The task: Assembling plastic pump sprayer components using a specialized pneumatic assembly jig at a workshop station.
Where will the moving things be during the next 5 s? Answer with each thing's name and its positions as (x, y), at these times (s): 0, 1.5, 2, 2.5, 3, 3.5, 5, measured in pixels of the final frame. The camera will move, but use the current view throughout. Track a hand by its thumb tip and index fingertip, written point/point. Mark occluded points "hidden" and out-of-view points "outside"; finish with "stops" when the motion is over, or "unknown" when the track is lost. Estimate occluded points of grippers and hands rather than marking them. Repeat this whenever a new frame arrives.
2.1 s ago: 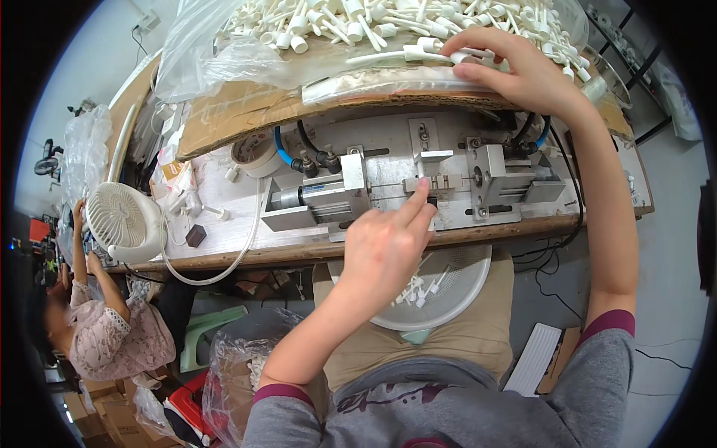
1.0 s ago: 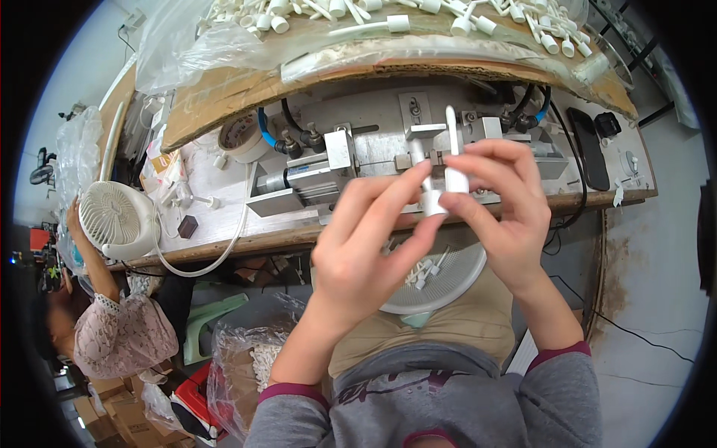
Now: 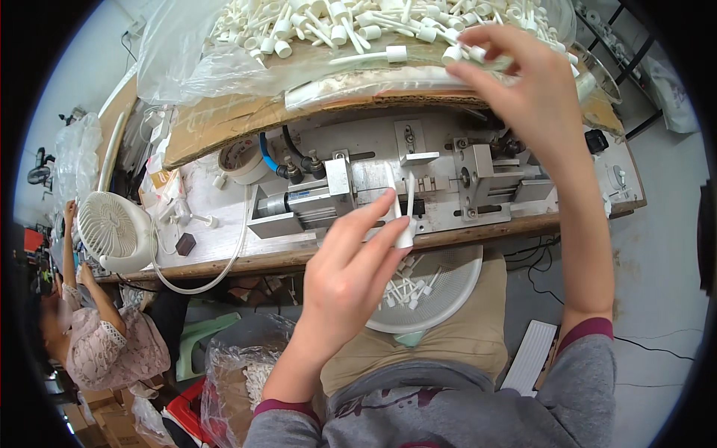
white plastic cap with stem: hidden (407, 173) (410, 223) hidden hidden hidden hidden
white plastic cap with stem: hidden (492, 205) (438, 224) (407, 175) hidden hidden hidden
white plastic cap with stem: (389, 54) (389, 54) (393, 67) (397, 82) (405, 213) (409, 223) hidden
left hand: (394, 248)/(401, 219) (419, 237)/(415, 218) (422, 105)/(395, 78) (424, 96)/(399, 72) (407, 248)/(407, 217) (417, 250)/(415, 229) (411, 246)/(411, 220)
right hand: (452, 73)/(464, 44) (471, 232)/(485, 201) (450, 244)/(446, 223) (421, 239)/(421, 217) (395, 29)/(417, 2) (430, 50)/(412, 6) (492, 140)/(484, 133)

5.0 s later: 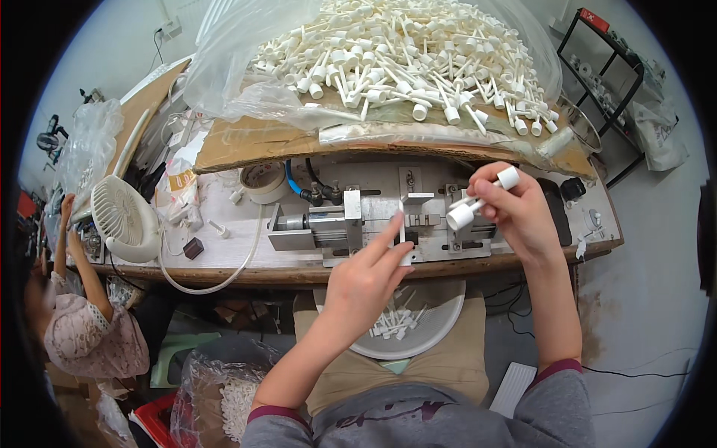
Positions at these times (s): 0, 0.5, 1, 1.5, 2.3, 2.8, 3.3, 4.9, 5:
white plastic cap with stem: (403, 237) (406, 211) hidden hidden hidden hidden hidden hidden hidden
white plastic cap with stem: (463, 215) (454, 227) (410, 249) (406, 212) hidden hidden hidden hidden hidden
white plastic cap with stem: (504, 181) (500, 193) (505, 189) (473, 222) (405, 212) hidden hidden hidden hidden
left hand: (406, 269)/(408, 246) (409, 268)/(412, 242) (412, 277)/(414, 253) (408, 266)/(412, 247) (372, 82)/(364, 79) (495, 243)/(499, 237) (397, 115)/(391, 108) (403, 259)/(410, 237) (403, 266)/(408, 246)
right hand: (477, 183)/(471, 178) (468, 199)/(467, 194) (480, 182)/(471, 165) (469, 241)/(478, 211) (417, 265)/(416, 250) (503, 252)/(514, 236) (588, 223)/(590, 221) (475, 93)/(474, 86) (477, 93)/(476, 88)

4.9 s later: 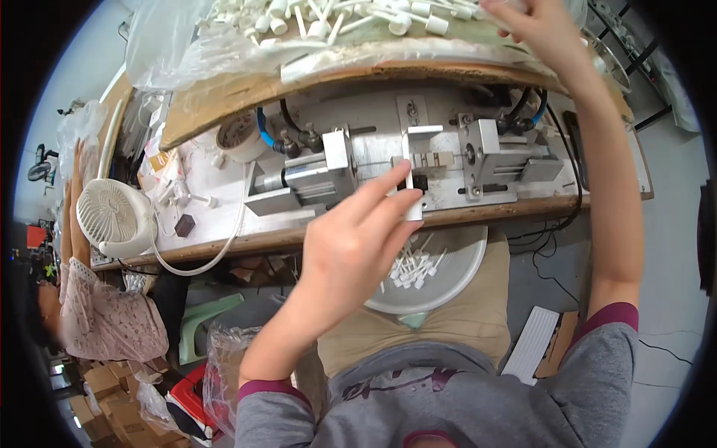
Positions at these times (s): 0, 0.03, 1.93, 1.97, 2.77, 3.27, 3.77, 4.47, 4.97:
white plastic cap with stem: (513, 6) (512, 8) (416, 208) (417, 207) hidden hidden hidden hidden hidden
white plastic cap with stem: hidden hidden (549, 178) (543, 163) (436, 196) (409, 150) (405, 203) hidden hidden
white plastic cap with stem: hidden hidden hidden hidden (432, 14) (425, 21) (434, 192) (408, 189) hidden
white plastic cap with stem: hidden hidden hidden hidden (396, 16) (396, 16) (375, 28) (383, 108) (410, 151)
left hand: (407, 213)/(413, 185) (408, 220)/(412, 196) (420, 228)/(420, 195) (420, 228)/(420, 198) (434, 218)/(437, 183) (413, 214)/(416, 192) (385, 38)/(368, 19) (390, 138)/(384, 90) (412, 214)/(415, 194)
right hand: (483, 3)/outside (486, 2)/outside (514, 195)/(509, 200) (524, 189)/(513, 199) (467, 166)/(431, 127) (416, 36)/(411, 20) (444, 216)/(442, 191) (426, 125)/(433, 100) (424, 31)/(429, 19)

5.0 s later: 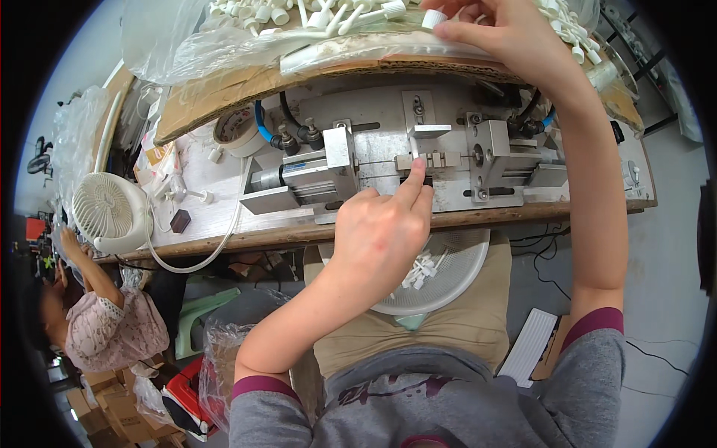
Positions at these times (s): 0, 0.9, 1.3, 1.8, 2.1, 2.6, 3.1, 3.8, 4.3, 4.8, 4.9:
white plastic cap with stem: (435, 20) (443, 180) (416, 147) hidden hidden hidden hidden hidden hidden hidden hidden
white plastic cap with stem: hidden outside (398, 31) (420, 197) (414, 149) (402, 226) hidden hidden hidden hidden hidden
white plastic cap with stem: hidden (502, 32) (502, 32) (483, 13) (489, 8) (458, 170) (412, 145) (409, 258) hidden hidden hidden
white plastic cap with stem: hidden hidden hidden hidden hidden hidden hidden (360, 174) (414, 215) (415, 162) (415, 156)
left hand: (416, 216)/(419, 195) (408, 11)/(373, 19) outside (413, 222)/(418, 198) (418, 218)/(420, 194) (349, 4)/outside (343, 24)/(338, 18) (371, 218)/(358, 176) (414, 248)/(417, 217) (422, 226)/(422, 206) (418, 219)/(418, 199)
right hand: (434, 25)/(439, 13) (453, 196)/(450, 168) (430, 216)/(426, 196) (485, 20)/(493, 9) (475, 24)/(486, 14) (455, 196)/(453, 159) (420, 212)/(415, 188) outside (361, 11)/outside (443, 31)/(462, 10) (448, 38)/(466, 26)

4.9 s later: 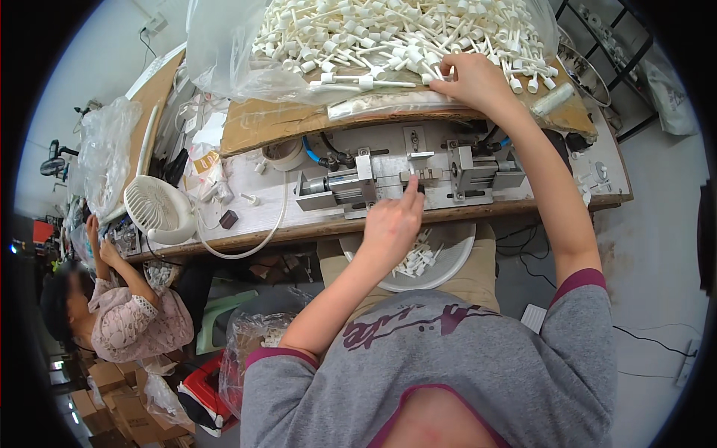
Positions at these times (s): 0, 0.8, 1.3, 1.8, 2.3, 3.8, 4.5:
white plastic cap with stem: hidden (412, 164) (406, 179) (411, 172) hidden hidden hidden
white plastic cap with stem: hidden (443, 91) (475, 193) (449, 208) (410, 177) hidden hidden
white plastic cap with stem: hidden (465, 80) (485, 178) (466, 204) (460, 188) (406, 208) hidden
white plastic cap with stem: hidden hidden hidden hidden hidden (455, 78) (441, 140)
left hand: (416, 215)/(415, 201) (423, 176)/(417, 147) (408, 218)/(413, 202) (425, 218)/(427, 193) (414, 214)/(416, 197) (409, 216)/(407, 195) (418, 197)/(410, 175)
right hand: (434, 86)/(447, 74) (450, 98)/(453, 86) (473, 175)/(466, 162) (469, 193)/(457, 173) (452, 186)/(453, 157) (453, 88)/(464, 79) (442, 158)/(444, 138)

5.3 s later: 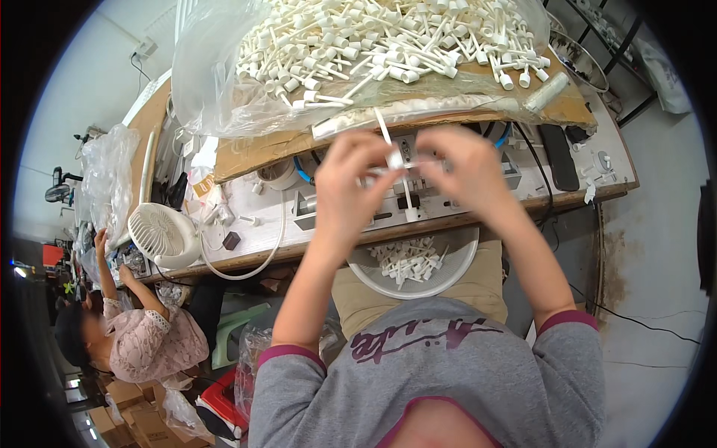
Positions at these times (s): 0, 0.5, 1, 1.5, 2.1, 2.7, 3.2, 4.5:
white plastic cap with stem: (392, 151) (406, 180) hidden hidden hidden hidden hidden hidden
white plastic cap with stem: hidden hidden (428, 66) (403, 192) (406, 178) (407, 222) hidden hidden
white plastic cap with stem: hidden hidden hidden (458, 140) (469, 166) (410, 184) (406, 187) hidden
white plastic cap with stem: hidden hidden (413, 90) (413, 90) (413, 90) (413, 90) (404, 110) (408, 193)
left hand: (401, 168)/(394, 146) (411, 225)/(411, 208) (422, 222)/(419, 197) (412, 205)/(409, 179) (414, 223)/(415, 204) (424, 100)/(412, 80) (413, 122)/(404, 97) (413, 200)/(407, 179)
right hand: (420, 162)/(423, 143) (421, 87)/(429, 72) (438, 69)/(436, 63) (473, 144)/(450, 128) (466, 179)/(458, 151) (425, 229)/(422, 218) (420, 230)/(417, 218) (437, 183)/(440, 163)

